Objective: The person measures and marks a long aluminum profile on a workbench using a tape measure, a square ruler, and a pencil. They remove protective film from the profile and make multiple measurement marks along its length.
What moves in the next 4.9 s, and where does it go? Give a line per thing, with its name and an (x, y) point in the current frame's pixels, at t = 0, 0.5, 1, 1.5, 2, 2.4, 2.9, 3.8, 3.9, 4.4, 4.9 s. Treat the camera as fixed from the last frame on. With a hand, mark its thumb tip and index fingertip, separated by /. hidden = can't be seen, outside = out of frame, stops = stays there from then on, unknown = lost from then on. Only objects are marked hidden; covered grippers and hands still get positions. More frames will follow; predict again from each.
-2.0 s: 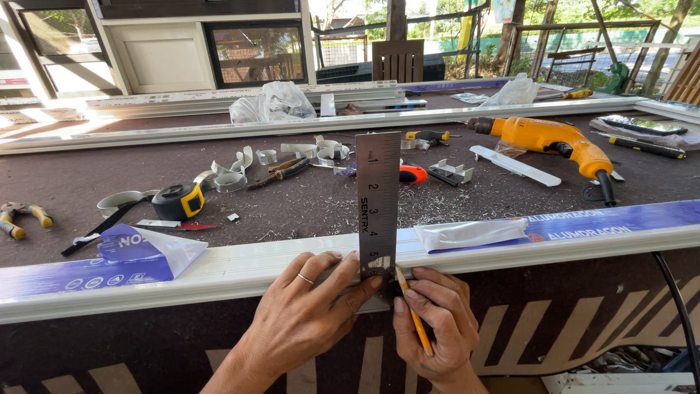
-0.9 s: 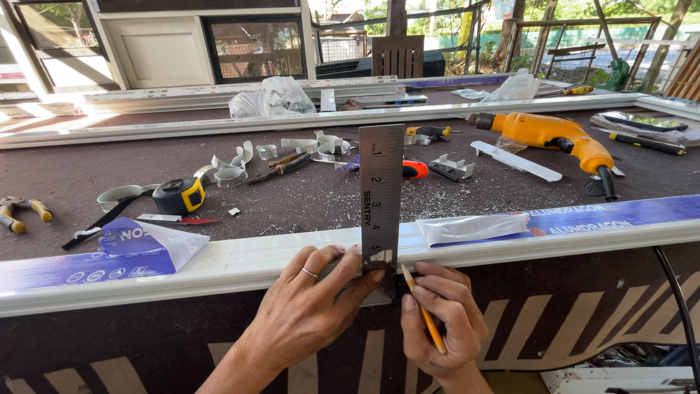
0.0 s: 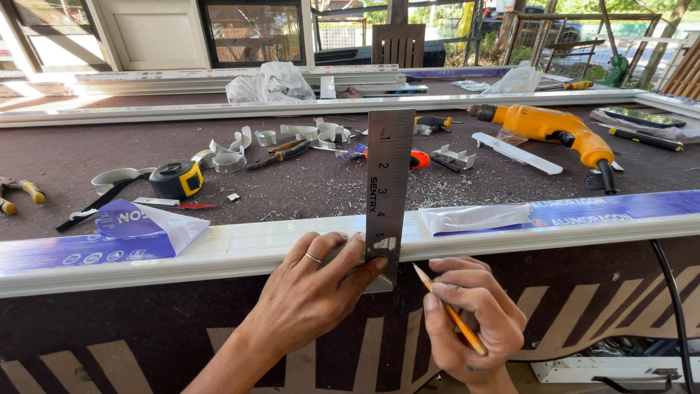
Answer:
steel try square ruler: (387, 199) (390, 194) (396, 200) (396, 203) (393, 202) (389, 203) (353, 204) (232, 202) stops
orange pencil: (451, 311) (431, 303) (433, 313) (429, 310) (428, 309) (427, 309) (483, 317) (385, 327) (365, 330) (297, 329) (259, 304)
left hand: (362, 288)/(382, 257) (358, 288)/(384, 256) (360, 294)/(387, 261) (361, 297)/(388, 262) (358, 292)/(389, 266) (359, 293)/(386, 267) (326, 294)/(350, 266) (216, 303)/(230, 268) (216, 300)/(229, 270) (206, 297)/(222, 268) (203, 293)/(219, 271)
right hand: (434, 288)/(439, 289) (415, 283)/(424, 287) (417, 295)/(427, 297) (414, 294)/(424, 299) (413, 293)/(423, 298) (412, 294)/(421, 298) (476, 312)/(485, 295) (379, 318)/(377, 308) (357, 318)/(357, 308) (286, 323)/(289, 309) (246, 291)/(250, 283)

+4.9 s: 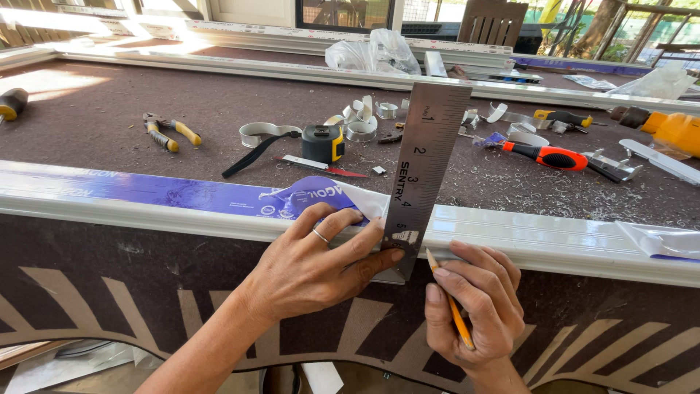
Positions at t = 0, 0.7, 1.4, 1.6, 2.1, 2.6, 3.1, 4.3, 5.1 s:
orange pencil: (450, 300) (440, 297) (439, 296) (438, 295) (439, 302) (444, 301) (442, 300) (444, 303) (441, 313)
right hand: (431, 282)/(440, 276) (424, 276)/(432, 275) (423, 275)/(430, 274) (424, 274)/(431, 273) (426, 277)/(433, 280) (432, 275)/(439, 276) (429, 278)/(437, 279) (433, 277)/(438, 280) (429, 292)/(435, 292)

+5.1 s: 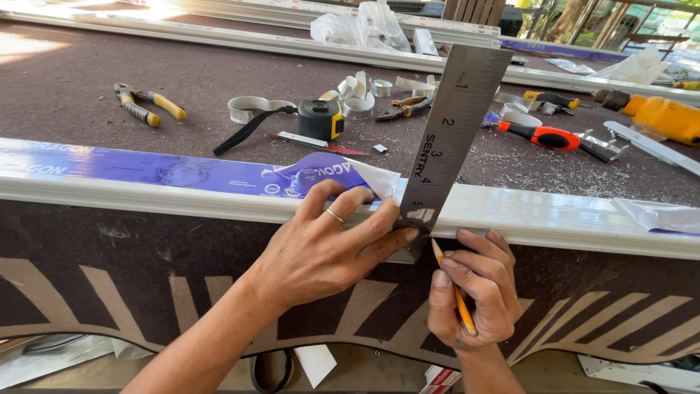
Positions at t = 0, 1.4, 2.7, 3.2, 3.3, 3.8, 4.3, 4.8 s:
steel try square ruler: (441, 160) (448, 161) (416, 254) (315, 303) (288, 316) outside outside outside
orange pencil: (454, 287) (464, 295) hidden hidden hidden (623, 252) (630, 255) (635, 262)
left hand: (384, 253)/(414, 229) (389, 260)/(421, 237) (394, 267)/(426, 257) (405, 281)/(411, 262) (413, 296)/(410, 274) outside outside outside

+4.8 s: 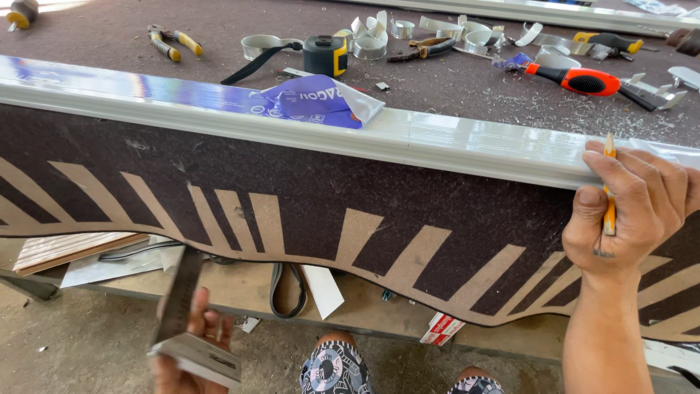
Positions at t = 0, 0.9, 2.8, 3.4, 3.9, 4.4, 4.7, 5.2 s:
steel try square ruler: (177, 315) (111, 330) hidden (429, 157) (430, 155) (432, 154) (432, 153) (426, 157)
orange pencil: (609, 186) (611, 182) (457, 247) (443, 222) (442, 220) (444, 218) (444, 219) (462, 236)
left hand: (166, 329)/(179, 297) (94, 322)/(78, 312) unknown
right hand: (583, 187)/(588, 170) (583, 183)/(590, 162) (441, 238)/(466, 232) (427, 201)/(440, 208) (429, 199)/(440, 207) (432, 197)/(440, 205) (433, 198)/(439, 204) (448, 213)/(459, 217)

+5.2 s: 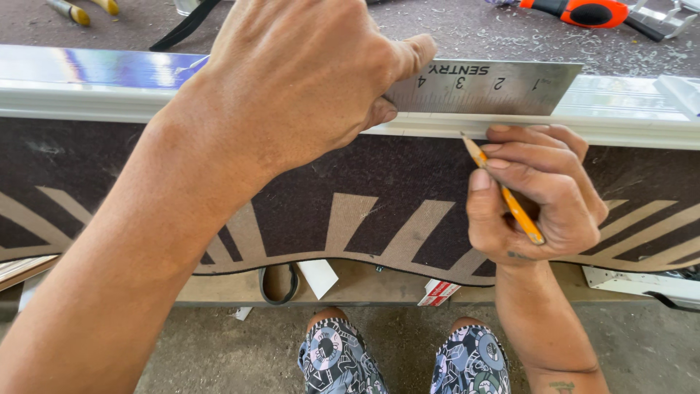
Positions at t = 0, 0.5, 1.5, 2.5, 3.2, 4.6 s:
steel try square ruler: (451, 86) (456, 86) (455, 80) (413, 101) (435, 76) (453, 53)
orange pencil: (503, 188) (517, 176) (521, 176) (447, 215) (513, 246) (474, 201)
left hand: (390, 100)/(421, 39) (391, 93)/(415, 44) (386, 96)/(412, 46) (376, 219)/(356, 99) (384, 167)/(424, 122) (389, 185)/(442, 119)
right hand: (483, 160)/(497, 164) (499, 151)/(514, 155) (505, 148)/(519, 152) (415, 186)/(406, 188) (600, 256)/(501, 232) (466, 177)/(475, 160)

